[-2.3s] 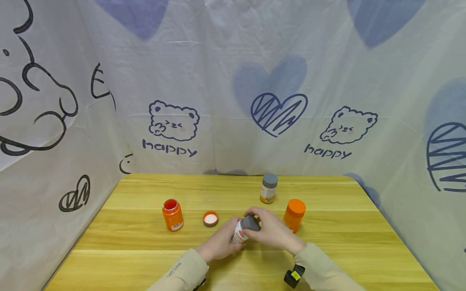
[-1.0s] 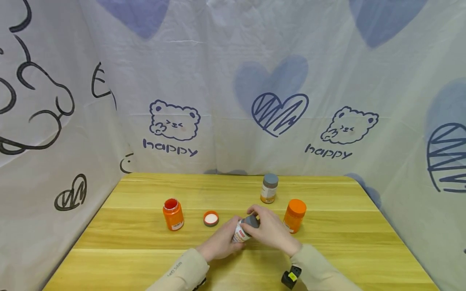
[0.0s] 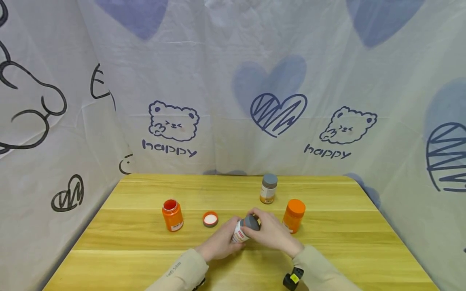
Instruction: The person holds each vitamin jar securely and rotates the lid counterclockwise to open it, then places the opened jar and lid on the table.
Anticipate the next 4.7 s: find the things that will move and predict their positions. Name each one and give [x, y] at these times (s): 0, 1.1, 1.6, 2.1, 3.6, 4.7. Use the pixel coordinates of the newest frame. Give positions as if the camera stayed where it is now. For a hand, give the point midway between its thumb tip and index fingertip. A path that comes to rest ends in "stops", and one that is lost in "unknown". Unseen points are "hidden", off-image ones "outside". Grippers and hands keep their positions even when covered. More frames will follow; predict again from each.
white-labelled vitamin jar with grey neck: [240, 234] [231, 232] [222, 232] [210, 233] [172, 244] [172, 243]
grey lid with orange inside: [250, 223] [247, 219] [240, 220] [232, 225] [210, 243] [205, 244]
left hand: [243, 230] [236, 230] [228, 228] [217, 229] [180, 231] [179, 234]
right hand: [241, 219] [238, 215] [232, 216] [225, 221] [206, 237] [202, 240]

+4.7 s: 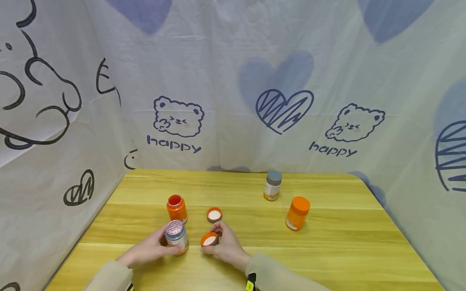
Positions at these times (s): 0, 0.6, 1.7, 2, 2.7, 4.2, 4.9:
left hand: [183, 230] [184, 237] [180, 242] [179, 244] stops
right hand: [206, 236] [206, 238] [209, 241] stops

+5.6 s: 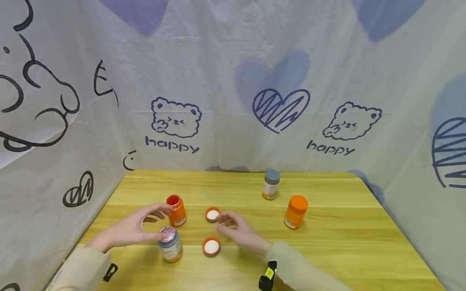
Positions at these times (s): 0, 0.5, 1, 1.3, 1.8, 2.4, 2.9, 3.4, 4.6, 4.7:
orange jar with orange lid: [296, 212] [296, 212] [296, 212] [296, 212] [296, 212] [296, 210] [297, 211] [298, 217] [280, 230] [280, 229]
left hand: [173, 218] [220, 198] [260, 195] [273, 196] [287, 199] [292, 204] [296, 208] [298, 215] [282, 233] [281, 232]
right hand: [216, 219] [245, 202] [285, 191] [303, 190] [314, 192] [313, 195] [313, 196] [312, 197] [290, 196] [288, 196]

